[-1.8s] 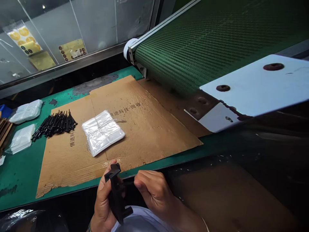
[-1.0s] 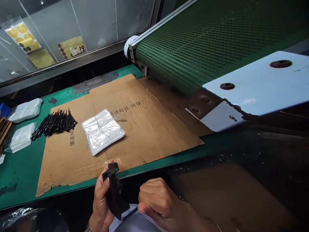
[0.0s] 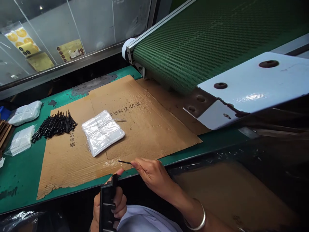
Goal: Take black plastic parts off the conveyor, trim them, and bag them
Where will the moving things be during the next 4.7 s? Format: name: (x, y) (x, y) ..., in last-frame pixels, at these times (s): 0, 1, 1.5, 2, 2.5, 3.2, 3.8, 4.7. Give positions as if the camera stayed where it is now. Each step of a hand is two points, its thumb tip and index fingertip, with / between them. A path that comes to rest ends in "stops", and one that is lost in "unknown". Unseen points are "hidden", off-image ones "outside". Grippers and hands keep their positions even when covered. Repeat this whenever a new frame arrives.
black plastic bracket: (108, 205) (101, 176) (115, 161) stops
thin black trimming stick: (132, 164) (147, 144) stops
clear plastic bag: hidden hidden hidden (102, 133) (99, 133) (103, 175) (129, 165) (107, 173)
left hand: (109, 188)/(119, 173) (108, 181)/(111, 182) (120, 181)/(124, 176) unknown
right hand: (132, 159)/(136, 171) (112, 187)/(106, 176) (104, 142)/(103, 142) (96, 143)/(98, 142) (84, 122)/(92, 126) (106, 183)/(112, 188) (105, 202)/(121, 202) (102, 186)/(105, 192)

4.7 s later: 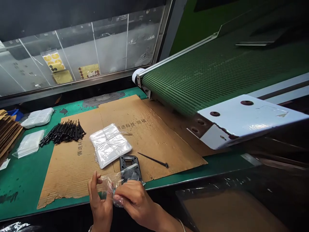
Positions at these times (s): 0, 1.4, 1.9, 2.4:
black plastic bracket: (130, 169) (158, 174) (135, 206) (128, 190)
clear plastic bag: (117, 184) (110, 179) (121, 177) (120, 171)
left hand: (109, 184)/(98, 173) (99, 173)/(99, 185) (111, 175)/(110, 173) (112, 183)/(111, 174)
right hand: (114, 195)/(115, 203) (155, 187)/(151, 188) (135, 195)/(135, 205) (135, 190)/(131, 186)

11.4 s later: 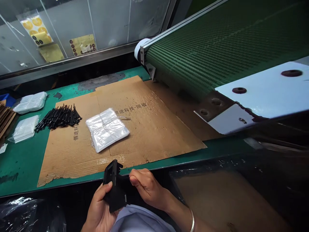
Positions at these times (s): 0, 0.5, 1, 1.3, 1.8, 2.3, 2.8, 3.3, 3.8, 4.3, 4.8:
thin black trimming stick: (126, 175) (123, 195) (118, 219) (122, 200) (126, 174) (124, 189) outside (133, 214) (132, 197) (131, 183) (130, 171)
black plastic bracket: (114, 186) (118, 188) (114, 185) (116, 184) (120, 200) (126, 211) (118, 205) (118, 205) (124, 187) (117, 178) (120, 191)
left hand: (113, 183)/(113, 181) (116, 181)/(115, 172) (115, 179)/(110, 180) (115, 179)/(111, 176) (120, 190)/(119, 175) (119, 204)/(120, 186) (112, 195)/(115, 178) (114, 195)/(116, 180) (123, 184)/(120, 166) (108, 168)/(111, 164) (121, 179)/(117, 165)
right hand: (132, 177)/(134, 187) (127, 191)/(132, 202) (129, 209)/(136, 222) (130, 194)/(131, 206) (134, 176)/(137, 189) (134, 191)/(140, 202) outside (140, 216)/(146, 223) (133, 202)/(131, 198) (132, 184)/(126, 187) (137, 172)/(139, 188)

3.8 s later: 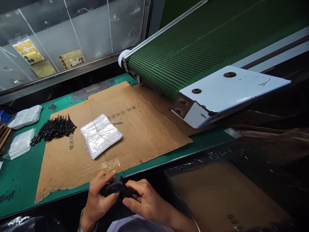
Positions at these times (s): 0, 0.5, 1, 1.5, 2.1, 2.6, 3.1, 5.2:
thin black trimming stick: (123, 196) (122, 183) (120, 172) (122, 187) (127, 188) (126, 186) (133, 151) (131, 146)
black plastic bracket: (117, 189) (110, 182) (112, 194) (116, 198) (119, 197) (116, 203) (101, 203) (104, 162)
left hand: (117, 187)/(113, 169) (104, 173)/(105, 169) (114, 182)/(112, 169) (116, 185)/(115, 172) (113, 182)/(111, 167) (113, 190)/(115, 171) (109, 186)/(115, 177) unknown
right hand: (124, 202)/(125, 199) (122, 185)/(120, 189) (126, 173)/(131, 188) (126, 186)/(130, 197) (131, 189)/(132, 201) (132, 184)/(136, 198) (138, 153)/(140, 161) (98, 150)/(97, 146)

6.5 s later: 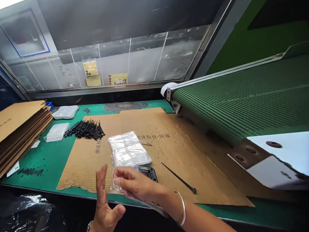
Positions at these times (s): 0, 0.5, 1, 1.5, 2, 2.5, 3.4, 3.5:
black plastic bracket: (147, 176) (147, 176) (147, 176) (147, 176) (147, 176) (147, 176) (143, 222) (136, 218)
clear plastic bag: (131, 191) (130, 218) (126, 216) (139, 204) (135, 201) (140, 197) (121, 181) (122, 184)
left hand: (120, 202)/(102, 171) (115, 195)/(116, 197) (112, 197)/(114, 199) (133, 226)/(133, 228) (122, 205)/(115, 200) (122, 208)/(131, 200) (110, 186)/(112, 179) (113, 189)/(114, 182)
right hand: (115, 176)/(119, 180) (137, 203)/(138, 212) (141, 212)/(145, 219) (128, 229)/outside (143, 190)/(147, 197) (134, 217)/(131, 226) (146, 208)/(145, 217) (139, 206)/(139, 216)

